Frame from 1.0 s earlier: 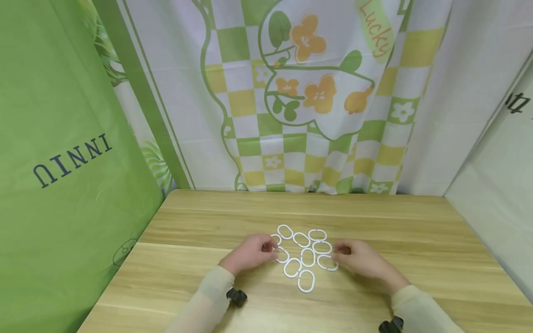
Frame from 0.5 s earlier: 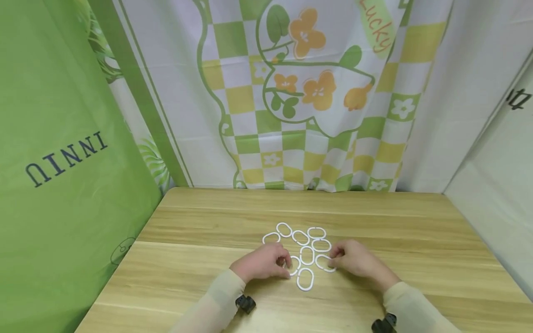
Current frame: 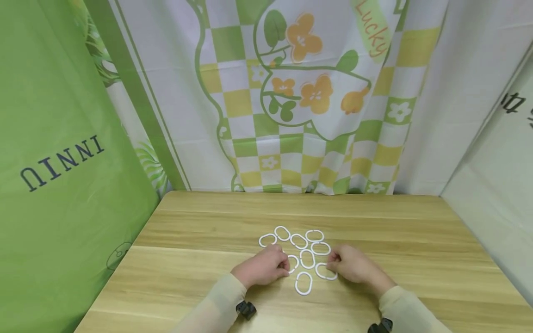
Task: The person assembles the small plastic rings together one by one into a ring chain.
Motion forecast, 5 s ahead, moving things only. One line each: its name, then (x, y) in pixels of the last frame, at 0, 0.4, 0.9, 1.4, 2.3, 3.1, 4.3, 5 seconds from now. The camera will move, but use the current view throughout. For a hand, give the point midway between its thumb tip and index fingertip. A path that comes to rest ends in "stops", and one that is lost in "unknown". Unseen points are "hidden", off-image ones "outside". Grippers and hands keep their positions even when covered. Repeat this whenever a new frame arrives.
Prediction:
white plastic ring: (291, 264) (297, 268) (270, 303) (285, 290) (289, 279) (296, 253) (301, 252) (303, 260)
white plastic ring: (326, 271) (327, 266) (325, 264) (323, 263) (323, 264) (319, 251) (308, 253) (307, 254)
left hand: (291, 274) (293, 268) (296, 273) (292, 277) (294, 267) (294, 255) (298, 256) (300, 262)
right hand: (331, 264) (332, 260) (328, 256) (328, 258) (327, 258) (326, 246) (313, 250) (313, 250)

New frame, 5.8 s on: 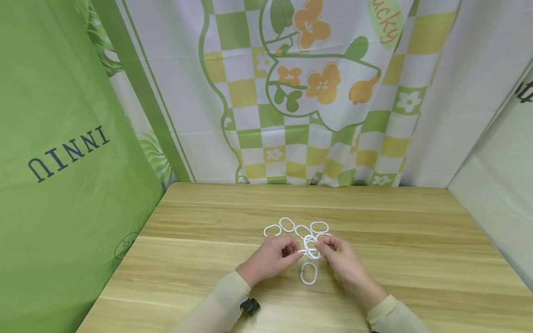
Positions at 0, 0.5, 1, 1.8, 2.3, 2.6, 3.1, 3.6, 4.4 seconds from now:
white plastic ring: (306, 251) (304, 249) (309, 255) (294, 248) (293, 246) (291, 246) (290, 246) (291, 249) (293, 252)
white plastic ring: (313, 246) (312, 242) (313, 239) (301, 234) (299, 234) (299, 234) (296, 235) (296, 238) (301, 243)
white plastic ring: (319, 227) (319, 227) (319, 227) (319, 227) (319, 227) (318, 227) (319, 232) (315, 231) (310, 240)
left hand: (304, 253) (301, 252) (303, 257) (295, 240) (292, 237) (291, 237) (291, 238) (292, 238) (295, 240)
right hand: (318, 243) (319, 241) (319, 245) (322, 238) (332, 223) (327, 225) (326, 228) (323, 227) (317, 232)

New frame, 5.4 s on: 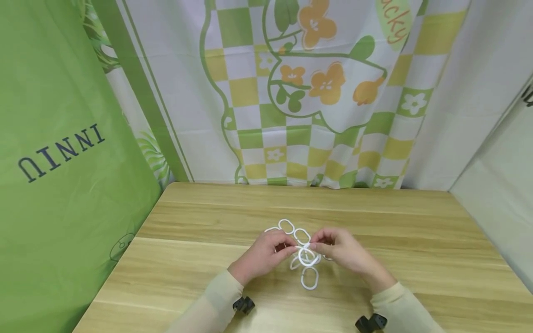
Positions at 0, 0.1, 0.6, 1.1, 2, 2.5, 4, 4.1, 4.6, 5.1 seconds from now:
white plastic ring: (296, 262) (296, 264) (302, 260) (302, 261) (291, 264) (292, 262) (301, 264) (302, 266) (303, 271) (306, 273)
white plastic ring: (306, 252) (305, 253) (306, 253) (307, 251) (299, 254) (298, 251) (304, 254) (304, 254) (304, 260) (307, 264)
white plastic ring: (309, 256) (308, 257) (307, 256) (314, 246) (303, 247) (300, 242) (302, 246) (302, 246) (304, 248) (307, 252)
white plastic ring: (330, 250) (330, 250) (330, 250) (330, 250) (330, 250) (330, 250) (332, 253) (332, 250) (328, 247) (320, 254)
left hand: (300, 249) (300, 250) (300, 249) (300, 251) (299, 245) (294, 240) (297, 243) (297, 243) (299, 244) (303, 248)
right hand: (314, 246) (314, 247) (314, 244) (322, 236) (314, 243) (336, 234) (338, 246) (338, 244) (333, 238) (323, 245)

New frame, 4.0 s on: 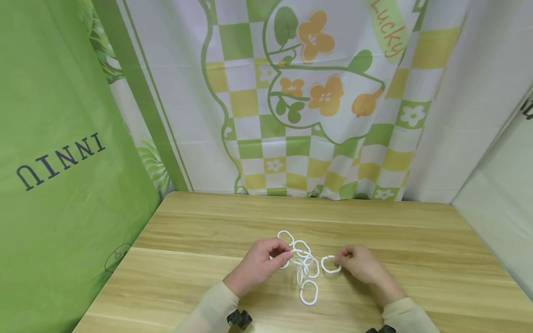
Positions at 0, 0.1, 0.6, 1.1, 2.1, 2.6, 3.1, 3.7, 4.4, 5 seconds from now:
white plastic ring: (300, 277) (300, 278) (302, 283) (305, 286) (304, 286) (306, 284) (294, 281) (285, 278) stops
white plastic ring: (303, 265) (303, 266) (303, 272) (306, 276) (307, 275) (309, 273) (300, 277) (291, 270) stops
white plastic ring: (301, 257) (300, 257) (302, 259) (306, 263) (306, 263) (308, 264) (300, 269) (291, 261) stops
white plastic ring: (331, 265) (330, 262) (326, 259) (316, 267) (311, 273) (317, 252) (306, 256) (298, 249) (299, 252) (299, 254)
white plastic ring: (309, 292) (309, 292) (309, 292) (309, 292) (309, 292) (309, 292) (309, 292) (309, 292) (309, 291) (318, 278)
left hand: (296, 254) (296, 254) (298, 255) (302, 260) (302, 261) (301, 266) (300, 255) (292, 249) (293, 252) (294, 253)
right hand: (338, 258) (338, 256) (333, 249) (323, 257) (317, 261) (326, 245) (316, 253) (320, 255) (315, 280) (321, 267)

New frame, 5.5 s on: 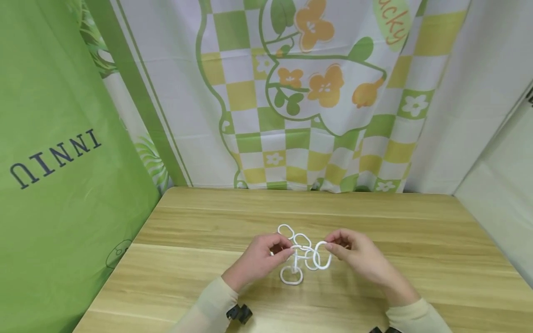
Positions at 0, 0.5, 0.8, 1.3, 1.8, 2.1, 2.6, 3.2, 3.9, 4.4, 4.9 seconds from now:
white plastic ring: (296, 269) (300, 276) (299, 273) (299, 272) (309, 276) (298, 274) (291, 273) stops
white plastic ring: (296, 261) (302, 269) (302, 269) (302, 271) (317, 271) (304, 273) hidden hidden hidden hidden hidden
white plastic ring: (302, 253) (307, 258) (306, 259) (308, 262) (313, 261) (304, 264) (293, 259) (294, 262) (292, 259) (297, 262) hidden
white plastic ring: (322, 255) (314, 259) (315, 260) (318, 253) (313, 250) (305, 249) (299, 245) (302, 249) (301, 248) (303, 252) (305, 253)
white plastic ring: (312, 260) (312, 260) (312, 260) (312, 260) (312, 260) (312, 260) (312, 260) (310, 268) (325, 248) (312, 255) (310, 257)
right hand: (328, 244) (321, 248) (321, 249) (325, 240) (321, 242) (317, 246) (319, 250) (315, 256) (329, 238) (317, 242) (316, 242)

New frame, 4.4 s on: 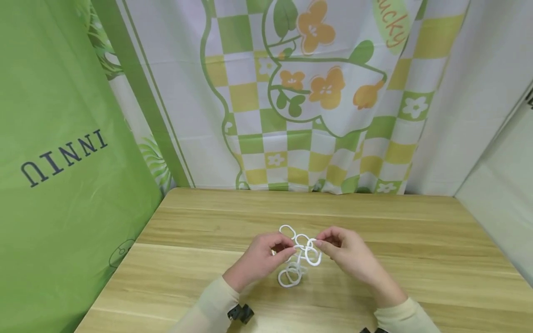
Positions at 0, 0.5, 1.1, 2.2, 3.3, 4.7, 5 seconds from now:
white plastic ring: (305, 251) (306, 252) (305, 257) (293, 257) hidden hidden hidden
white plastic ring: (313, 253) (311, 255) (309, 245) (301, 247) (298, 263) (295, 257) (294, 253)
left hand: (299, 249) (301, 250) (300, 257) (295, 247) (292, 260) (290, 253) (290, 252)
right hand: (319, 241) (317, 242) (318, 236) (314, 249) (304, 236) (315, 228) (314, 234)

